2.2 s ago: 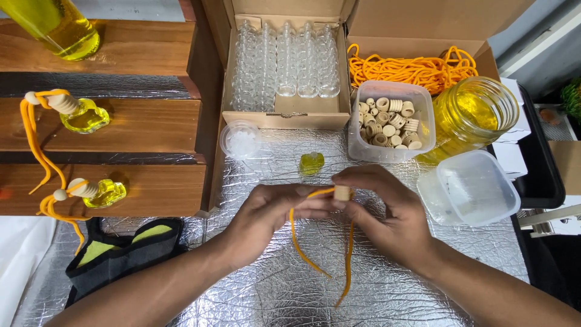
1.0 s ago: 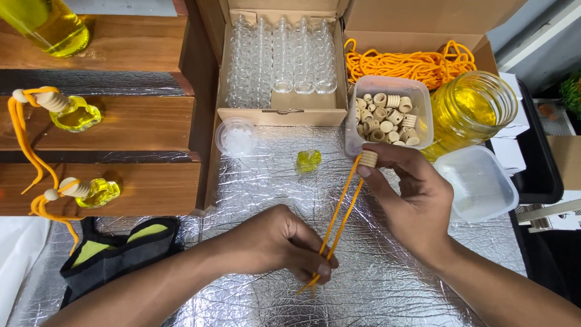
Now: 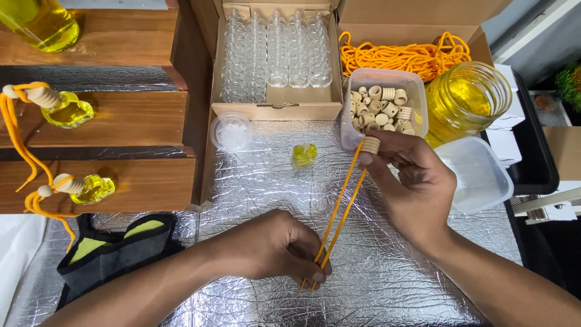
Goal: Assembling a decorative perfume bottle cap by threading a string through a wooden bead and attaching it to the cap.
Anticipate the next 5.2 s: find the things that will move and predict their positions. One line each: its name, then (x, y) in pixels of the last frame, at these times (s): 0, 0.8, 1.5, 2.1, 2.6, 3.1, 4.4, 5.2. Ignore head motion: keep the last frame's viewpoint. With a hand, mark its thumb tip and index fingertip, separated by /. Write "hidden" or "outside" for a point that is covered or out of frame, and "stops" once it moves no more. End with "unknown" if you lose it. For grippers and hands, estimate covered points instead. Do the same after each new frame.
ribbed wooden cap: (370, 145) (332, 198) (316, 201) (336, 179) (361, 152) (354, 145) (319, 188) (318, 191)
orange string: (340, 212) (317, 244) (311, 252) (319, 234) (334, 212) (337, 217) (322, 252) (322, 251)
left hand: (324, 281)/(326, 278) (288, 181)/(329, 173) (307, 190)/(341, 198) (331, 232)/(342, 237) (337, 248)/(342, 253) (342, 283)/(348, 286) (310, 196)/(336, 199) (303, 195)/(335, 194)
right hand: (362, 158)/(374, 142) (331, 212)/(330, 186) (317, 207)/(317, 187) (339, 190)/(333, 169) (358, 162)/(362, 141) (351, 154)/(355, 135) (325, 199)/(320, 178) (323, 199)/(318, 179)

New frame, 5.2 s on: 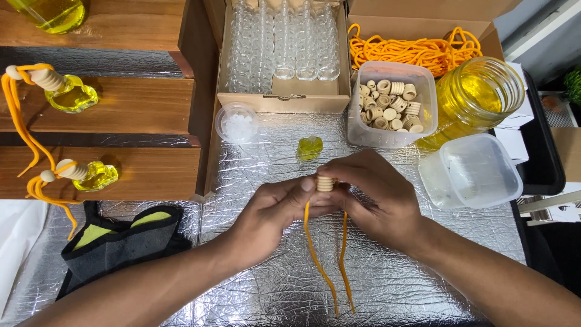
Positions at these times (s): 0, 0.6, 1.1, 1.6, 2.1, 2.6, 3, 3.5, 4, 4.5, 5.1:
ribbed wooden cap: (325, 183) (344, 164) (364, 136) (391, 122) (393, 122) (397, 123) (392, 122) (380, 123) (376, 125) (373, 129) (335, 178)
orange string: (328, 243) (326, 221) (342, 206) (352, 198) (355, 201) (357, 201) (354, 201) (348, 197) (347, 196) (341, 196) (324, 229)
left hand: (310, 186)/(342, 187) (335, 222)/(347, 222) (345, 250)/(351, 262) (344, 258)/(349, 267) (343, 271)/(343, 278) (342, 271)/(342, 277) (342, 270)/(344, 276) (341, 258)/(345, 264) (338, 250)/(344, 259) (349, 253)/(347, 257) (296, 174)/(339, 201)
right hand: (329, 192)/(325, 171) (342, 174)/(342, 154) (359, 147)/(365, 128) (386, 131)/(395, 111) (385, 134)/(399, 114) (396, 131)/(401, 113) (388, 132)/(403, 111) (376, 132)/(387, 113) (371, 132)/(382, 115) (364, 140)/(380, 121) (332, 194)/(335, 174)

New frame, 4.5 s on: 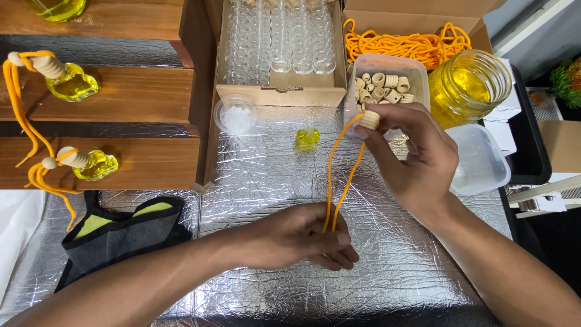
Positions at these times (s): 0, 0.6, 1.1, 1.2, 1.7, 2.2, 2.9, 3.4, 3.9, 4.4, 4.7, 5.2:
ribbed wooden cap: (369, 119) (333, 167) (320, 179) (320, 180) (320, 184) (319, 187) (322, 190) hidden hidden hidden hidden (323, 188)
orange string: (339, 184) (322, 217) (302, 236) (301, 235) (305, 244) (303, 248) (304, 249) stops
small round wooden bead: hidden hidden hidden hidden hidden hidden hidden hidden hidden (370, 116) (375, 96) (324, 174)
left hand: (347, 239)/(345, 244) (296, 161)/(336, 190) (317, 180)/(318, 176) (316, 182)/(318, 176) (311, 183)/(309, 175) (316, 185)/(317, 184) (318, 190)/(320, 188) (319, 191)/(320, 191) (319, 193)/(321, 194) (318, 192)/(320, 193) (316, 188)/(320, 190) (314, 180)/(323, 173)
right hand: (361, 130)/(376, 111) (330, 182)/(333, 163) (324, 191)/(318, 168) (322, 192)/(317, 169) (319, 202)/(321, 166) (377, 149)/(361, 116) (373, 144)/(374, 145) (370, 141)/(364, 138) (353, 141)/(370, 126) (358, 134)/(369, 121) (367, 111)/(370, 106) (325, 185)/(320, 164)

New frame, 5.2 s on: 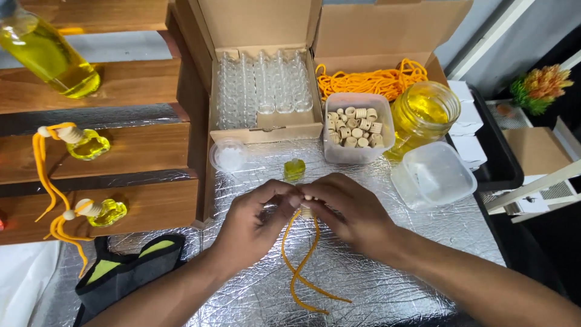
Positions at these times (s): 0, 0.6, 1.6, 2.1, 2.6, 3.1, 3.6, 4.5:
ribbed wooden cap: (307, 210) hidden hidden hidden (305, 195) stops
orange string: (298, 269) (299, 267) (298, 270) (296, 267) (311, 216) (306, 223) (303, 226) (305, 232)
left hand: (298, 203)/(305, 197) (306, 213)/(296, 197) (302, 212)/(311, 210) (302, 206)/(308, 207) (290, 198)/(299, 188) (301, 207)/(305, 200) (302, 212)/(303, 207) (307, 221)/(309, 214)
right hand: (310, 207)/(303, 189) (309, 212)/(306, 200) (318, 279)/(311, 283) (306, 282)/(309, 283) (310, 204)/(309, 205) (304, 223)/(304, 229) (314, 210)/(310, 199) (312, 214)/(304, 209)

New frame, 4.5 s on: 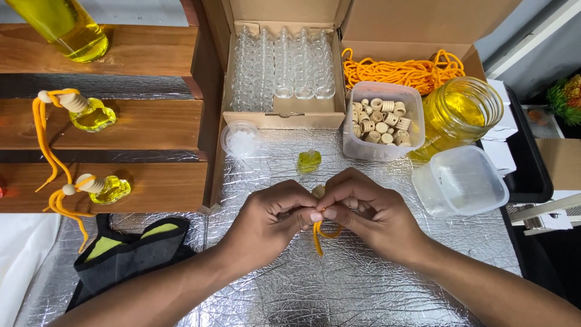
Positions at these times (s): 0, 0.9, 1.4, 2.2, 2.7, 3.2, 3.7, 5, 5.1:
orange string: (319, 230) (310, 217) (309, 219) (315, 224) (330, 223) (332, 222) (332, 224) (335, 209) (334, 207)
left hand: (321, 218)/(324, 211) (311, 202)/(313, 198) (316, 205)/(317, 199) (316, 204)/(319, 194) (294, 183)/(304, 180) (306, 197)/(312, 187) (312, 205)/(313, 193) (307, 197)/(308, 188) (310, 203)/(310, 193)
right hand: (328, 212)/(319, 205) (316, 221)/(314, 202) (314, 218)/(314, 219) (319, 212)/(307, 213) (326, 215)/(323, 214) (326, 215)/(322, 215) (321, 220)/(320, 221) (331, 210)/(329, 211) (326, 214)/(326, 215)

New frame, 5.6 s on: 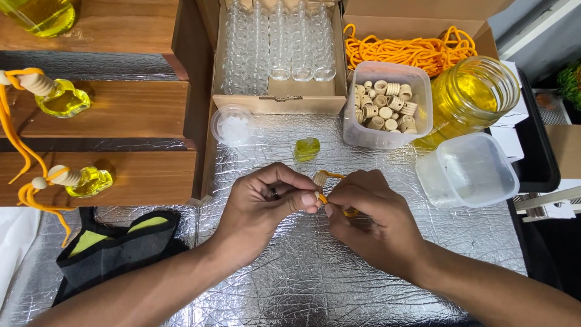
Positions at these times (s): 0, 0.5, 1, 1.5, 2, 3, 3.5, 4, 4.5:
ribbed wooden cap: (320, 178) (320, 178) (320, 178) (320, 178) (320, 178) (319, 178) (320, 186) (337, 203) (345, 200)
orange string: (336, 204) (333, 208) (340, 207) (345, 198) (334, 200) (308, 184) (299, 178) (281, 175) (271, 168)
left hand: (315, 202)/(313, 190) (316, 202)/(315, 191) (317, 203)/(315, 196) (313, 201)/(318, 188) (307, 196)/(307, 194) (273, 165)/(296, 155) (282, 179)/(293, 170) (302, 189)/(305, 179) (280, 162)/(286, 168)
right hand: (328, 211)/(324, 207) (327, 212)/(326, 217) (329, 211)/(325, 205) (330, 206)/(331, 204) (321, 211)/(324, 194) (329, 201)/(335, 194) (325, 204)/(330, 197) stops

